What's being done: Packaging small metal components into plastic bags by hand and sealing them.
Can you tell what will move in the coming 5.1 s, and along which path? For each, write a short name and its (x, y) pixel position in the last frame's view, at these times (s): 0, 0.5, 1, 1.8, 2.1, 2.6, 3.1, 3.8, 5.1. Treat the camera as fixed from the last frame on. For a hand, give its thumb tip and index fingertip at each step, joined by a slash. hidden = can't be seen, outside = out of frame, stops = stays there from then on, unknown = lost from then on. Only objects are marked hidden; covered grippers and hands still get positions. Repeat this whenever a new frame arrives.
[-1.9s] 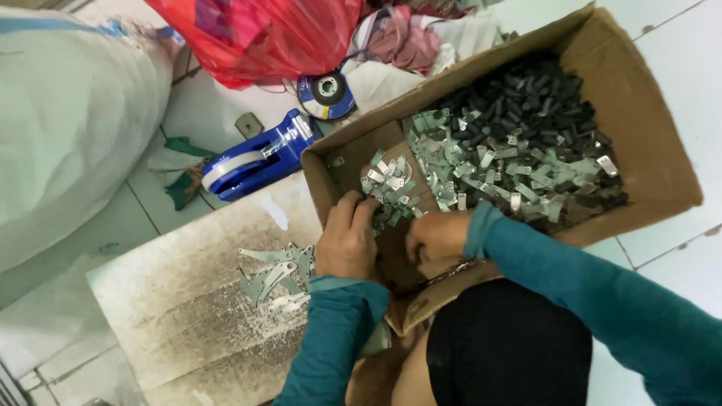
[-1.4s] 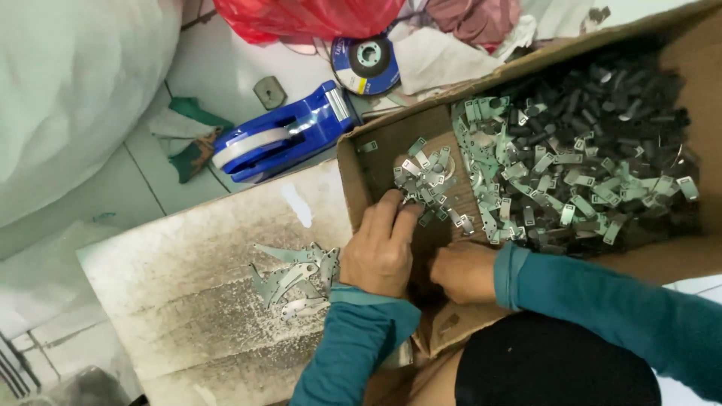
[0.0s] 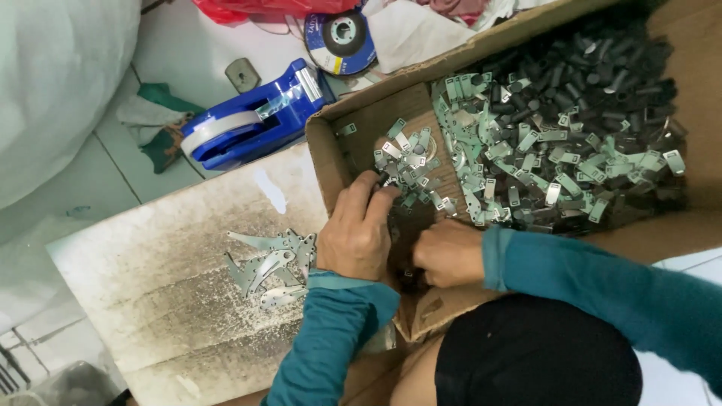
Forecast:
left hand: (382, 192)/(391, 194) (381, 193)/(391, 195) (378, 193)/(391, 193) (382, 192)/(393, 193) (386, 191)/(397, 192) (388, 193)/(399, 194) (400, 203)/(407, 181) (276, 297)/(270, 284) (256, 336)/(264, 326)
right hand: (430, 279)/(436, 270) (412, 266)/(421, 262) (439, 279)/(447, 264) (422, 237)/(432, 229) (423, 236)/(433, 234) (431, 226)/(437, 225) (431, 171)/(426, 160) (363, 221)/(365, 206) (306, 317)/(294, 301)

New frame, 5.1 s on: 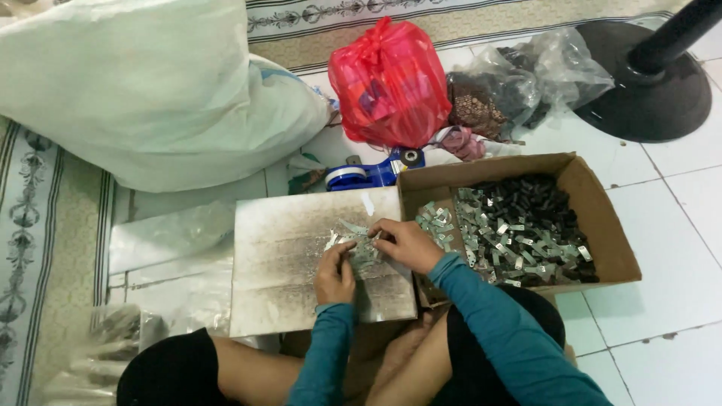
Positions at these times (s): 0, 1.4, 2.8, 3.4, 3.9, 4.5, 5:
clear plastic bag: hidden (239, 274) (273, 309) (283, 285) (295, 282) (346, 275) (289, 281)
left hand: (341, 254)/(351, 245) (231, 279)/(231, 271) (241, 277)/(230, 262) (267, 278)/(273, 272) (263, 269)/(257, 253) (306, 267)/(323, 259) (316, 270)/(321, 243)
right hand: (375, 244)/(370, 236) (305, 293)/(304, 281) (309, 305)/(316, 310) (293, 258)/(288, 226) (305, 272)/(309, 264) (369, 241)/(374, 233) (361, 245)/(366, 234)

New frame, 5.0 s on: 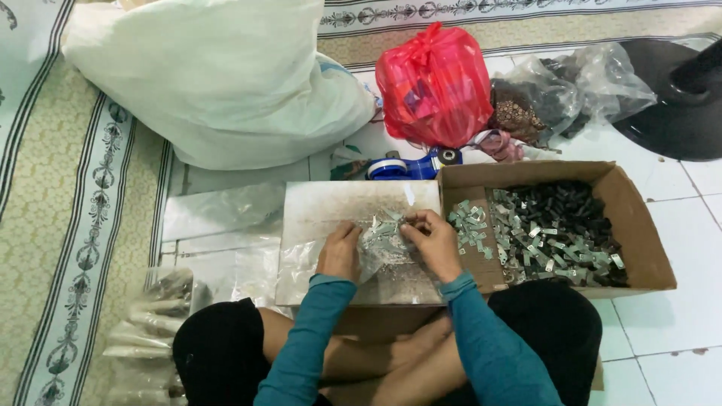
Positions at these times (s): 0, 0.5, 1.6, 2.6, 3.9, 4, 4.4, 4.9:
clear plastic bag: (327, 259) (332, 255) (366, 256) (345, 257) (338, 259) (336, 260) (279, 263) (360, 252)
bunch of curved flat metal plates: (386, 232) (386, 232) (385, 230) (403, 219) (382, 222) (369, 234) (380, 228) (396, 220)
left hand: (353, 252)/(360, 228) (313, 237)/(322, 212) (353, 235)/(360, 214) (373, 239)/(378, 221) (367, 241)/(370, 220) (359, 239)/(363, 217) (242, 268)/(245, 235) (348, 248)/(356, 220)
right hand: (402, 230)/(406, 220) (407, 219)/(405, 212) (393, 217)/(394, 209) (414, 208)/(413, 203) (389, 225)/(391, 215) (384, 225)/(385, 216) (370, 242)/(364, 235) (403, 214)/(406, 200)

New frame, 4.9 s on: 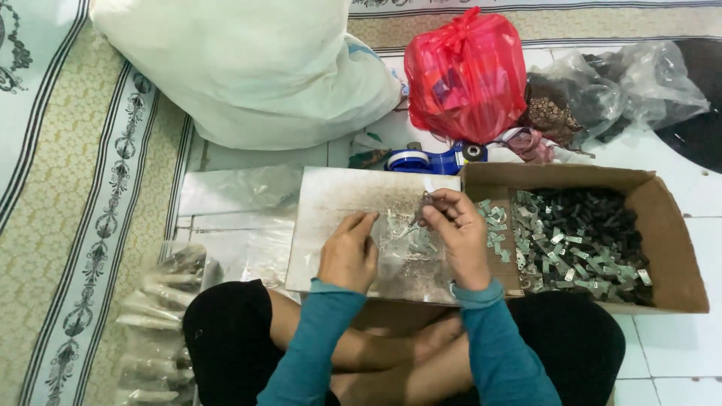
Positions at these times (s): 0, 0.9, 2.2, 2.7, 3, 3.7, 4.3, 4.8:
clear plastic bag: (378, 246) (335, 257) (365, 242) (372, 243) (351, 235) (377, 238) (354, 251) (347, 242)
bunch of curved flat metal plates: (420, 217) hidden hidden (407, 221) hidden hidden (399, 204) hidden
left hand: (366, 240)/(377, 212) (305, 257)/(308, 222) (343, 227)/(350, 189) (391, 229)/(395, 201) (320, 226)/(329, 186) (372, 220)/(377, 192) (395, 223)/(395, 195) (318, 222)/(313, 186)
right hand: (427, 211)/(430, 196) (391, 230)/(394, 227) (398, 236)/(398, 230) (419, 212)/(423, 203) (425, 217)/(421, 211) (419, 227)/(412, 211) (405, 207)/(424, 174) (403, 239)/(405, 232)

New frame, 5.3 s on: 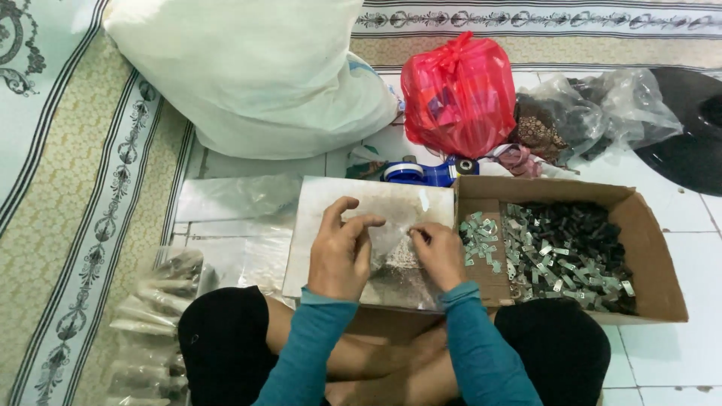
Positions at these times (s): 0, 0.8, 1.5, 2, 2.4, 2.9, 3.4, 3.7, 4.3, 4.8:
clear plastic bag: (381, 235) (360, 238) (383, 258) (374, 253) (378, 241) (390, 236) (375, 221) (350, 219) (355, 238) (390, 198)
bunch of curved flat metal plates: hidden hidden hidden (431, 200) (418, 200) (400, 199) (381, 199) (376, 217) (369, 241) (365, 257)
left hand: (359, 231)/(379, 219) (324, 240)/(334, 207) (371, 222)/(377, 201) (391, 227)/(392, 204) (360, 223)/(362, 192) (367, 217)/(364, 184) (365, 211)/(363, 181) (335, 201)/(328, 171) (318, 254)/(316, 236) (383, 267)/(372, 241)
right hand: (414, 232)/(412, 230) (406, 247)/(414, 238) (403, 245)/(414, 243) (433, 199)/(438, 201) (416, 236)/(422, 230) (416, 255)/(421, 253) (393, 194)/(384, 186) (352, 246)/(372, 194) (355, 227)/(362, 227) (366, 212)/(368, 218)

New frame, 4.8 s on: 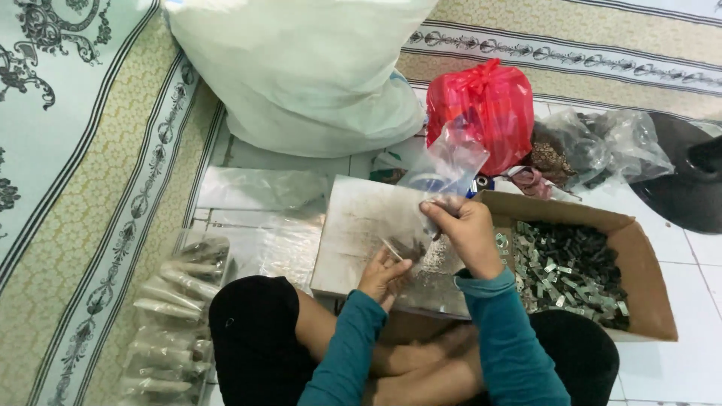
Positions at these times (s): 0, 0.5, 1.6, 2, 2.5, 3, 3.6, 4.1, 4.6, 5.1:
clear plastic bag: (434, 197) (437, 221) (428, 232) (424, 211) (422, 242) (425, 239) (433, 227) (425, 228) stops
bunch of curved flat metal plates: (404, 250) (421, 263) (414, 257) (416, 248) (421, 206) (426, 213) (432, 211) (427, 210) stops
left hand: (415, 262)/(401, 238) (438, 282)/(417, 283) (426, 300)/(426, 288) (391, 263)/(390, 251) (366, 234)/(374, 220) (398, 267)/(420, 246) (424, 240)/(420, 262) (425, 266)/(426, 238) (418, 251)/(420, 242) (411, 246)/(409, 241)
right hand: (420, 207)/(420, 213) (438, 208)/(438, 204) (443, 209)/(440, 207) (439, 193)/(437, 185) (448, 260)/(441, 253) (445, 267)/(444, 264) (452, 238)/(448, 240) (434, 229)/(441, 234) (430, 246)/(432, 233) (430, 260)/(432, 237)

